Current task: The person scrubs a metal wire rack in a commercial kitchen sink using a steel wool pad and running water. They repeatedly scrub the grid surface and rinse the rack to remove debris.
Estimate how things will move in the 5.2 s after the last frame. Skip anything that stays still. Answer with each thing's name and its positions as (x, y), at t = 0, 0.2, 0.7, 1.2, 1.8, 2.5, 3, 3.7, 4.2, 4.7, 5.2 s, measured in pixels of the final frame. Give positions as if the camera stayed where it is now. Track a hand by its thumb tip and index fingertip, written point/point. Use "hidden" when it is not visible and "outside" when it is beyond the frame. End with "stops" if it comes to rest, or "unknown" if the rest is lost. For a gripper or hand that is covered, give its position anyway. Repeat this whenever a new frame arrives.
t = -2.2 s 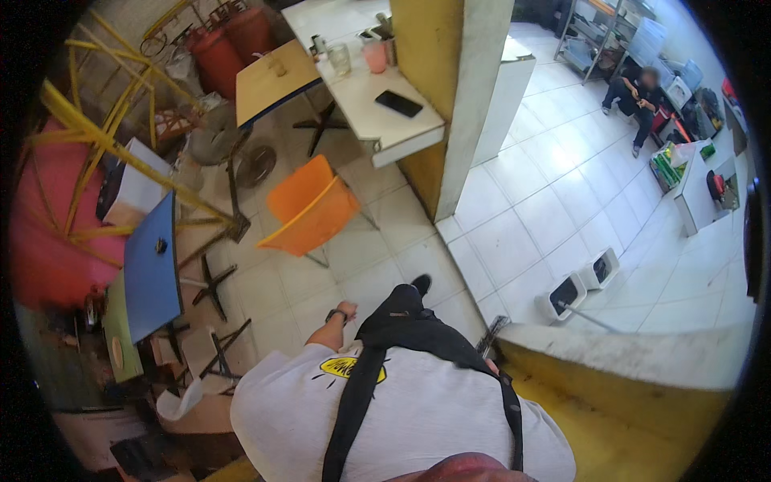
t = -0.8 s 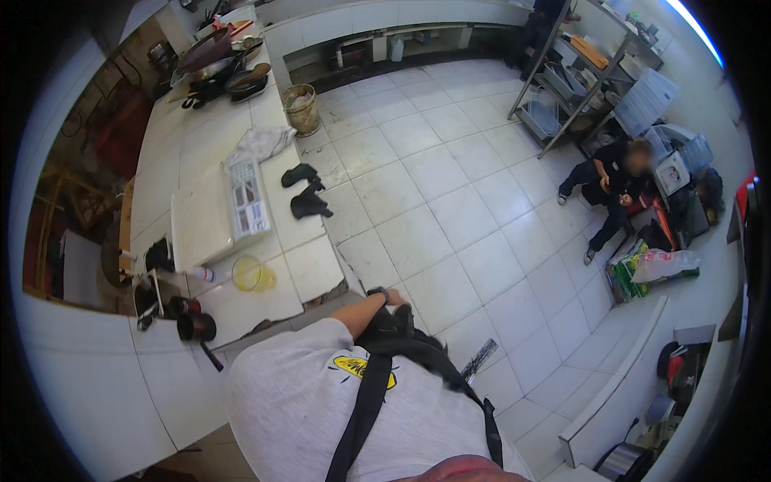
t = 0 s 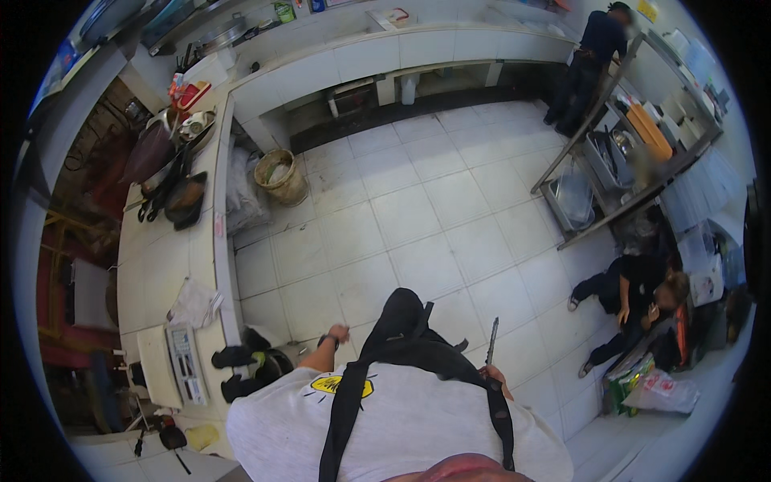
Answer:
wire grill rack with wooden handle: (493, 340) (512, 273) (513, 162) (488, 24) (455, 19) (454, 24) stops
left hand: (349, 326)/(347, 336) (361, 313)/(357, 323) (417, 128)/(414, 133) (395, 183)/(393, 190) (426, 95)/(425, 99) (471, 140)/(476, 145) (430, 76)/(430, 82) (456, 43)/(447, 41) stops
right hand: (483, 368)/(480, 367) (506, 315)/(503, 313) (510, 193)/(512, 197) (502, 58)/(506, 61) (472, 36)/(475, 38) (465, 37)/(470, 39) (464, 47)/(469, 51) (457, 33)/(458, 38) outside outside (447, 12)/(447, 12)

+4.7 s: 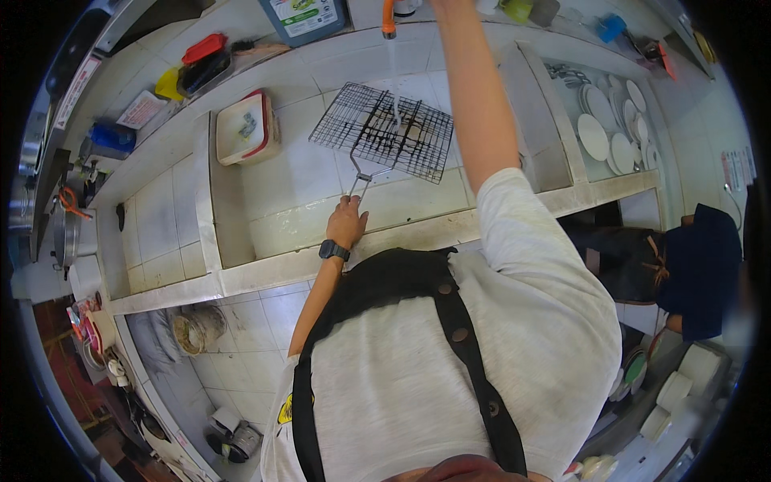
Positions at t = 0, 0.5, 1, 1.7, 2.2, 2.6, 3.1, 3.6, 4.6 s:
faucet with orange flexible spout: (389, 16) (404, 25) (404, 25) hidden hidden hidden (406, 13) hidden hidden
right hand: outside (395, 64)/(393, 69) (400, 67)/(393, 71) (374, 18)/(369, 23) (383, 20)/(380, 29) (388, 22)/(388, 33) (393, 25)/(392, 34) (400, 25)/(403, 38) (392, 17)/(391, 24)

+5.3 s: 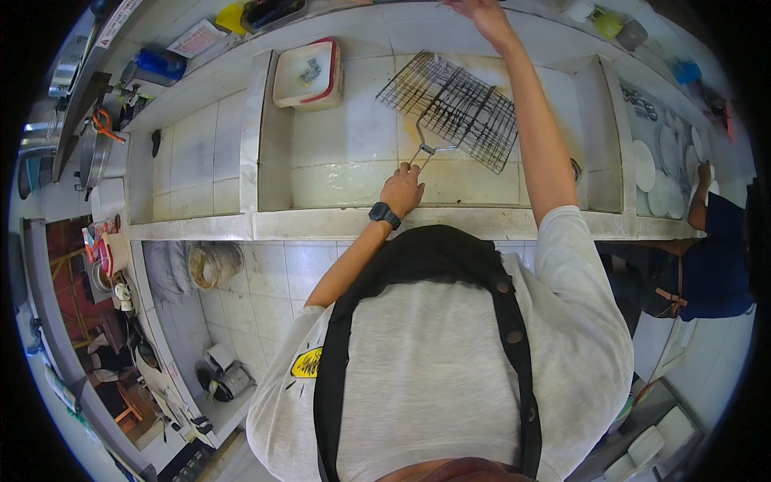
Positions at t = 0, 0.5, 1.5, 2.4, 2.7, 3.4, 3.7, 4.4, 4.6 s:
right hand: outside/(452, 1) (474, 1)/(467, 5) (477, 30)/(461, 39) (470, 42)/(453, 52) (467, 38)/(451, 48) (473, 51)/(459, 57) (465, 38)/(451, 47) (458, 27)/(445, 37) (462, 27)/(448, 35)

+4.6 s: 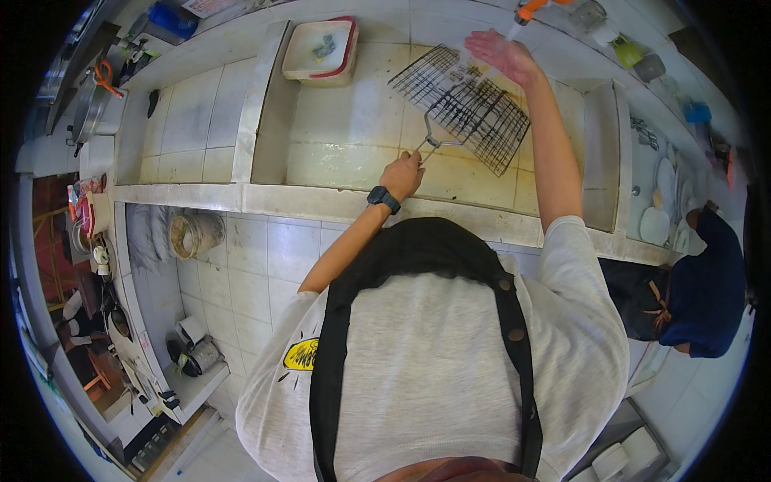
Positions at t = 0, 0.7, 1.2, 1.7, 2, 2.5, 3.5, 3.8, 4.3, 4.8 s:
wire grill rack with wooden handle: (461, 107) (462, 108) (462, 107) (460, 107) (460, 107) (461, 108) (504, 129) (464, 116) (455, 109) (444, 109)
left hand: (423, 169)/(417, 161) (422, 169)/(415, 160) (422, 169)/(416, 160) (422, 170)/(415, 159) (424, 169)/(417, 158) (420, 169)/(414, 161) (459, 153)/(450, 158) (429, 153)/(433, 162) (425, 152)/(430, 163) (422, 163)/(424, 177)
right hand: (490, 29)/(474, 34) (489, 52)/(476, 53) (486, 70)/(479, 71) (497, 48)/(486, 51) (491, 40)/(483, 49) (513, 93)/(512, 94) (604, 199)/(601, 192) (599, 201)/(596, 195) (518, 57)/(507, 56) (383, 49)/(382, 48)

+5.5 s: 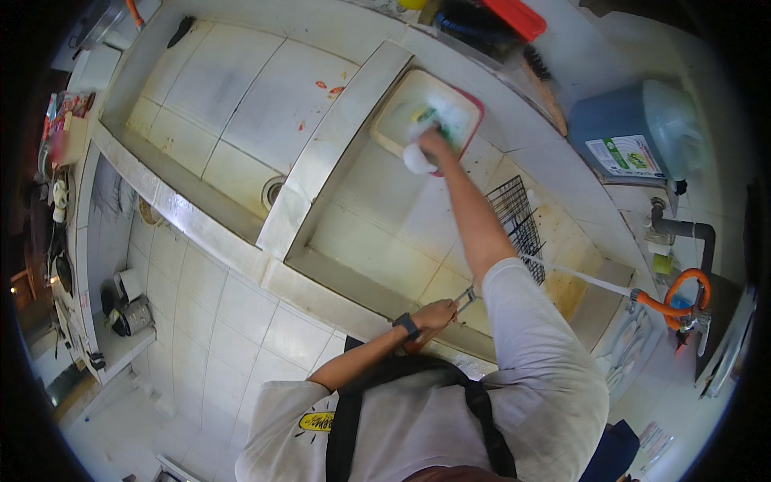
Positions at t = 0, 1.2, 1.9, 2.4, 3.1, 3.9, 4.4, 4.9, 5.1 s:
wire grill rack with wooden handle: (512, 229) (505, 244) (514, 245) (504, 245) (509, 248) (500, 251) (500, 251) (499, 251) (506, 248)
steel wool pad: (434, 129) (420, 134) (442, 122) (436, 141) (516, 264) (499, 270) (524, 246) (511, 253) (526, 243)
left hand: (459, 302)/(453, 316) (464, 302)/(458, 314) (463, 299)/(456, 312) (459, 294)/(453, 307) (453, 296)/(446, 308) (446, 297)/(436, 297) (444, 303)/(435, 304) stops
right hand: (414, 148)/(425, 139) (408, 122)/(416, 121) (437, 122)/(437, 108) (438, 125)/(444, 115) (507, 255)/(518, 251) (484, 268)/(499, 259) (517, 239)/(527, 237) (502, 247)/(510, 247) (520, 236)/(530, 236)

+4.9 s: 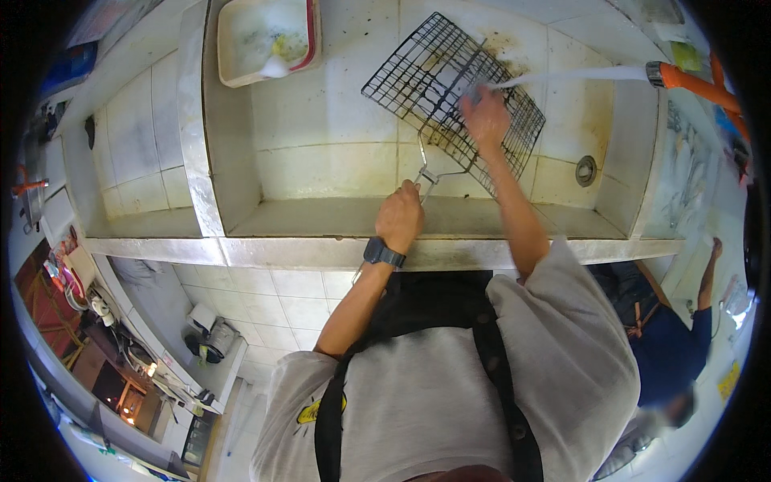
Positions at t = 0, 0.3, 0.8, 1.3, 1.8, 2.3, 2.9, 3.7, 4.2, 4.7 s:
wire grill rack with wooden handle: (454, 101) (461, 94) (470, 101) (470, 103) (463, 104) (464, 88) stops
steel wool pad: (473, 96) (491, 76) (517, 63) (515, 65) (499, 73) (475, 66) (454, 81) (438, 75) (421, 75) (429, 66)
left hand: (419, 188)/(410, 195) (423, 185)/(414, 192) (426, 181)/(415, 188) (426, 186)/(415, 193) (424, 189)/(415, 196) (422, 169)/(414, 175) (421, 184)/(415, 188) (422, 184)/(417, 188) stops
right hand: (465, 95)/(477, 91) (485, 73)/(499, 68) (507, 61)/(522, 58) (506, 62)/(520, 63) (490, 72)/(505, 73) (467, 63)/(481, 58) (446, 82)/(461, 71) (429, 76)/(443, 68) (417, 74)/(431, 60) (421, 64)/(436, 54)

